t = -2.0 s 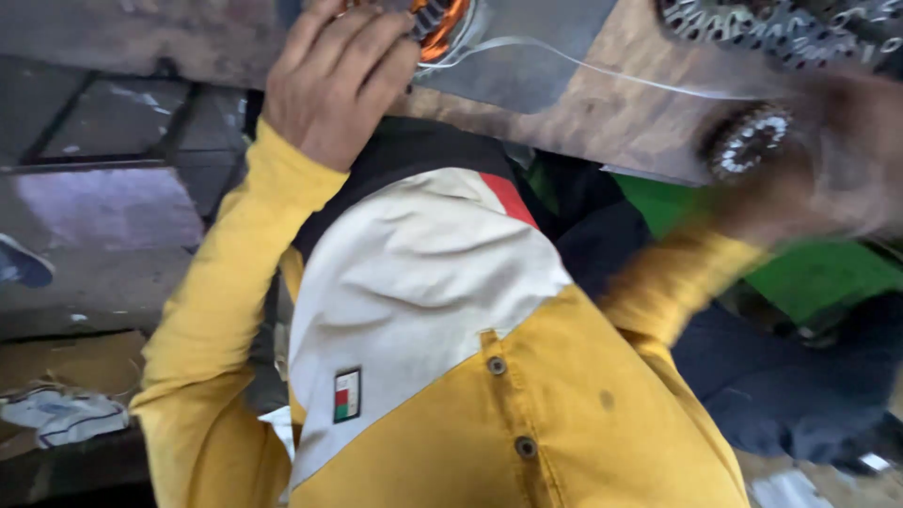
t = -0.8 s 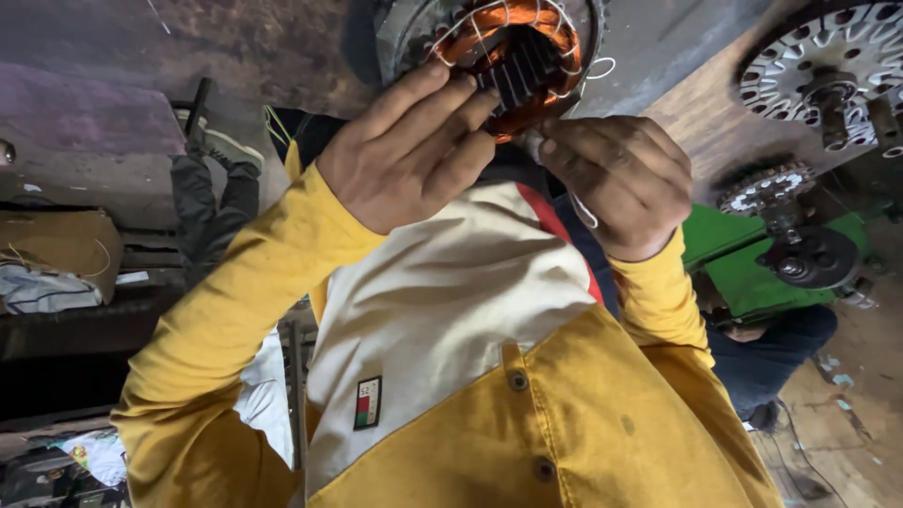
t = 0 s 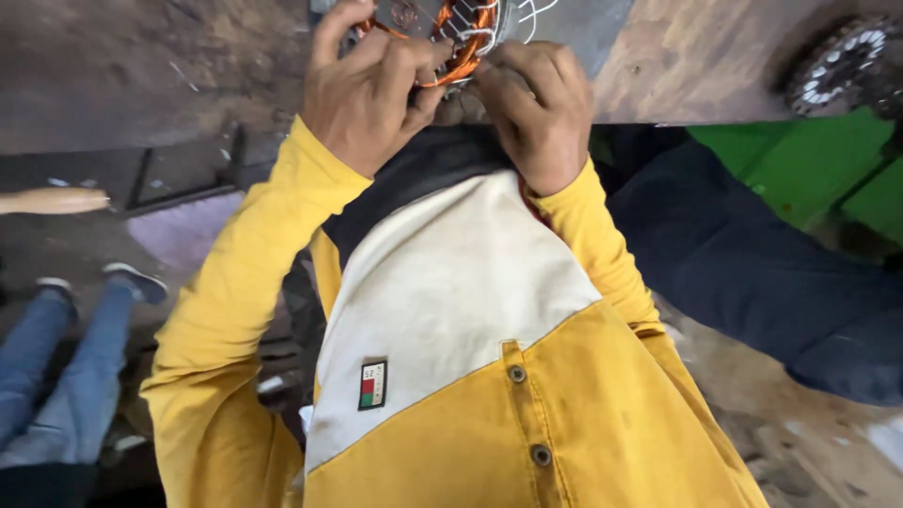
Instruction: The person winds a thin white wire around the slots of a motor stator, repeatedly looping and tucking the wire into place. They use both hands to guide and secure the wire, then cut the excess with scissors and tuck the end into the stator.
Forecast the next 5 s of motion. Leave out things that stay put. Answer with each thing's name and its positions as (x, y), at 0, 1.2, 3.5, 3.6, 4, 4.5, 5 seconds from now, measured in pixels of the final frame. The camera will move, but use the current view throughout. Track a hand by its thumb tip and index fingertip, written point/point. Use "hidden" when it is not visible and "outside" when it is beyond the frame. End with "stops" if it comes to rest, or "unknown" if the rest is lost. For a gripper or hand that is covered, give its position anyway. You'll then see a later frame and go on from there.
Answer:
thin white lacing wire: (528, 17) (467, 71) (491, 39) (516, 19) (670, 73) (650, 24) (565, 54)
motor stator with copper coils: (430, 25) (427, 3) (443, 8) (442, 8) (436, 8) (434, 21) (442, 8)
thin metal lacing needle: hidden hidden (495, 89) (495, 86) (495, 70) (496, 48) (496, 24)
left hand: (427, 79)/(426, 58) (430, 76)/(435, 47) (431, 51)/(433, 21) unknown
right hand: (488, 99)/(491, 81) (530, 117)/(536, 81) outside outside/(629, 21) (896, 175)/(901, 173) outside (532, 30)/(539, 21)

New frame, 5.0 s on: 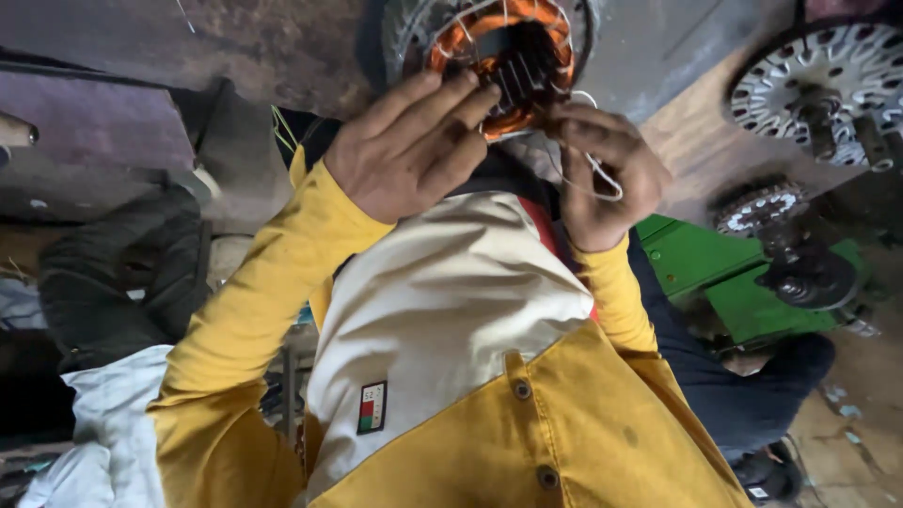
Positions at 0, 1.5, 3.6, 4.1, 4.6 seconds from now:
thin white lacing wire: (598, 167) (523, 145) hidden (543, 157) (587, 146)
motor stator with copper coils: (499, 59) (469, 66) (439, 59) (512, 34) outside
thin metal lacing needle: (547, 107) (479, 152) hidden (527, 191) hidden
left hand: (466, 145)/(468, 136) (465, 122)/(450, 98) unknown
right hand: (578, 129)/(588, 126) (499, 197)/(508, 193) (639, 104)/(638, 60) (675, 112)/(627, 101) (526, 116)/(533, 102)

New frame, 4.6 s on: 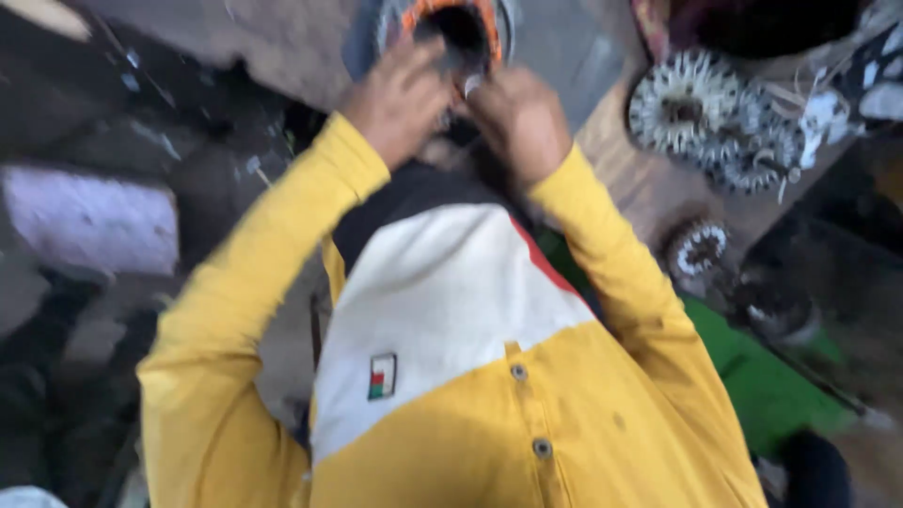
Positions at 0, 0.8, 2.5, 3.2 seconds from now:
thin white lacing wire: (517, 143) (563, 168) (528, 133) (544, 150)
motor stator with copper coils: (449, 31) (425, 51) (446, 90) (465, 101)
left hand: (448, 114)/(458, 81) (419, 104)/(412, 85) (420, 116)/(423, 93) (427, 154)/(431, 143)
right hand: (464, 112)/(467, 98) (690, 243)/(691, 233) (789, 204)/(792, 201) (501, 120)/(499, 113)

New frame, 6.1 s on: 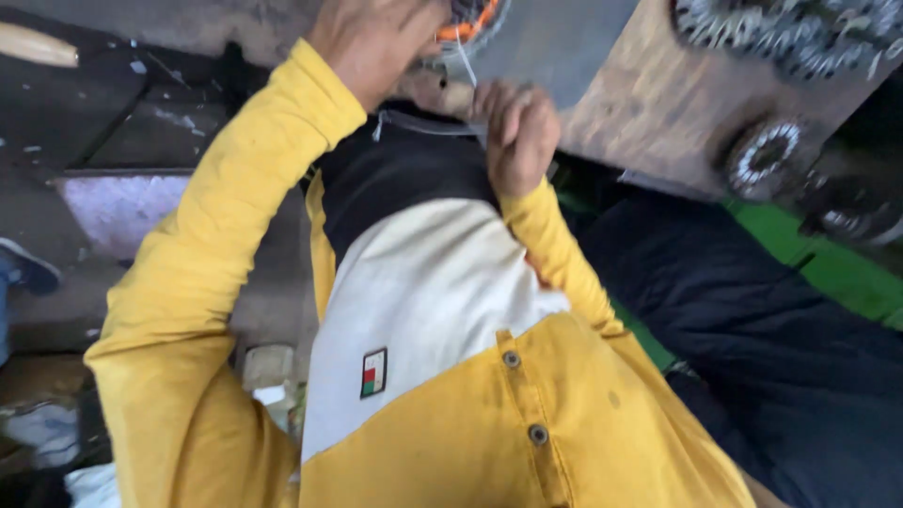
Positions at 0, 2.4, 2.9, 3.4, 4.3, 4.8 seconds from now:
thin white lacing wire: (467, 65) (548, 103) (521, 80) (485, 50) (493, 26) (493, 21)
motor stator with copper coils: (459, 14) (447, 51) (450, 50) (452, 48) (445, 40) (445, 40)
thin metal lacing needle: (430, 128) hidden hidden hidden (498, 116) (500, 115)
left hand: (444, 38)/(447, 13) (442, 57)/(443, 47) unknown
right hand: (561, 83)/(519, 113) (649, 165)/(654, 161) (535, 110)/(545, 85) (524, 71)/(498, 92) (519, 15)/(495, 46) (521, 16)/(498, 44)

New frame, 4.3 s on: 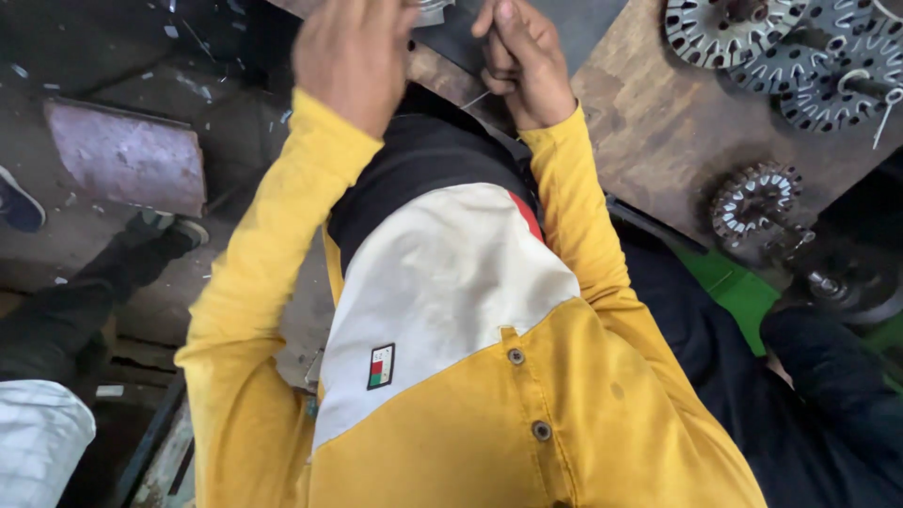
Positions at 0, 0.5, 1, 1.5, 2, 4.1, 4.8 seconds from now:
thin white lacing wire: (483, 4) outside (470, 6) (457, 12) (464, 21) (458, 7) (449, 23)
left hand: (412, 20)/(408, 3) (411, 48)/outside (431, 21)/(418, 16) (450, 39)/outside (459, 25)/outside (416, 63)/(435, 58) (420, 44)/(417, 24)
right hand: outside/(483, 26) outside/(487, 25) (515, 2)/(490, 31) (526, 2)/(504, 33) outside/(502, 23) (454, 15)/outside (478, 23)/(470, 1)

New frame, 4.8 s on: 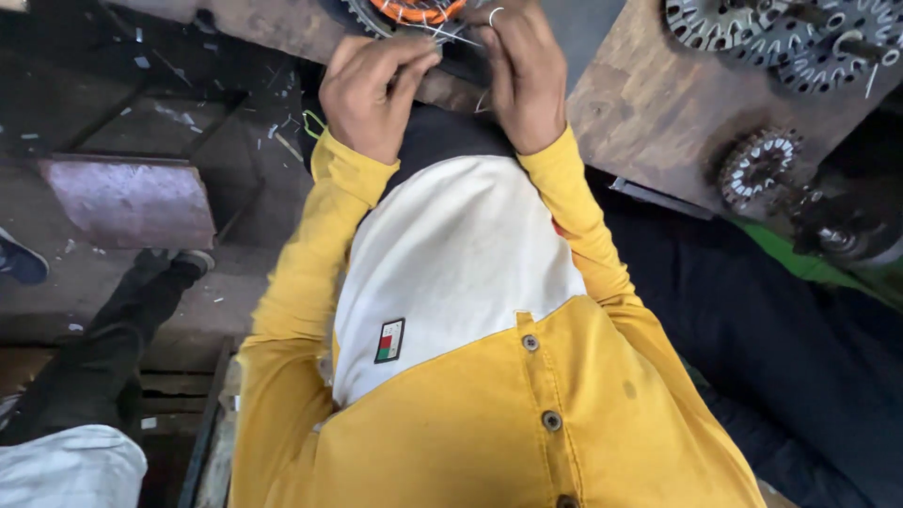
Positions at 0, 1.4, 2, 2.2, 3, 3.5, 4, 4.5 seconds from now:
thin white lacing wire: (454, 37) (473, 22) (478, 29) (488, 26) (499, 49) (500, 67) (463, 57) (447, 63)
thin metal lacing needle: (480, 103) (474, 107) (494, 113) (503, 112) hidden hidden hidden hidden
left hand: (428, 60)/(425, 43) (442, 46)/(444, 19) (455, 54)/(452, 28) (464, 81)/(455, 44) (445, 89)/(458, 72) (430, 106)/(459, 72) (432, 100)/(450, 72) (433, 49)/(452, 35)
right hand: (482, 33)/(474, 14) (465, 37)/(476, 31) (484, 46)/(485, 36) (480, 46)/(487, 41) (521, 62)/(483, 48) (529, 76)/(496, 61) (466, 73)/(447, 65) (433, 74)/(426, 62)

